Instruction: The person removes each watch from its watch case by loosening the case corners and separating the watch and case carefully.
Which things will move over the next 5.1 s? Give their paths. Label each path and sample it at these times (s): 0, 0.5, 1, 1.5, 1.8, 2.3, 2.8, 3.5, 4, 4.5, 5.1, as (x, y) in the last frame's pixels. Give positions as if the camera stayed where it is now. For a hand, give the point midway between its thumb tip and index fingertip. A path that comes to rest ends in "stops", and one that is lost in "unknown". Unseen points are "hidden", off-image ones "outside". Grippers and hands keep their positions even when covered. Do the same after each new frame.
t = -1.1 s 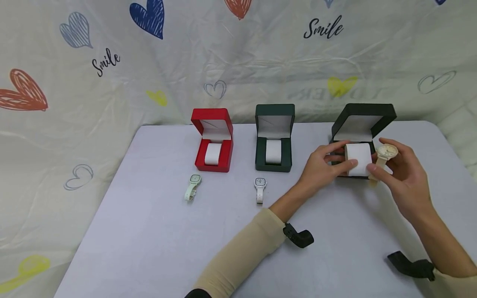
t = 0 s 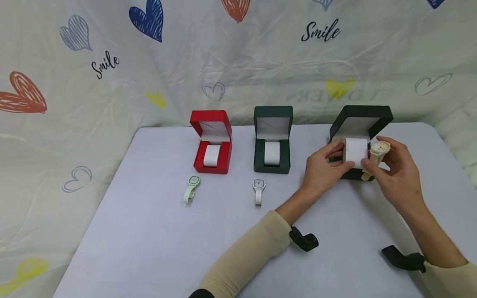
cream wristwatch: (379, 150) (375, 149) (372, 149) (370, 148) (369, 148) (369, 147) (371, 147) (375, 147) (374, 147) (370, 149) (371, 151)

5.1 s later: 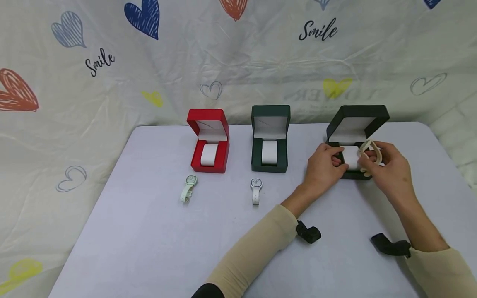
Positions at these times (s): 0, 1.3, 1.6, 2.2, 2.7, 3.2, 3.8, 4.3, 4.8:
cream wristwatch: (368, 150) (375, 167) (379, 161) (374, 164) (365, 172) (355, 180) (349, 187) (345, 191) (345, 193)
left hand: (353, 157) (368, 160) (371, 165) (370, 174) (369, 183) (361, 192) (357, 200) (354, 199) (356, 202)
right hand: (375, 150) (378, 155) (383, 158) (378, 160) (371, 164) (363, 174) (356, 181) (353, 185) (353, 188)

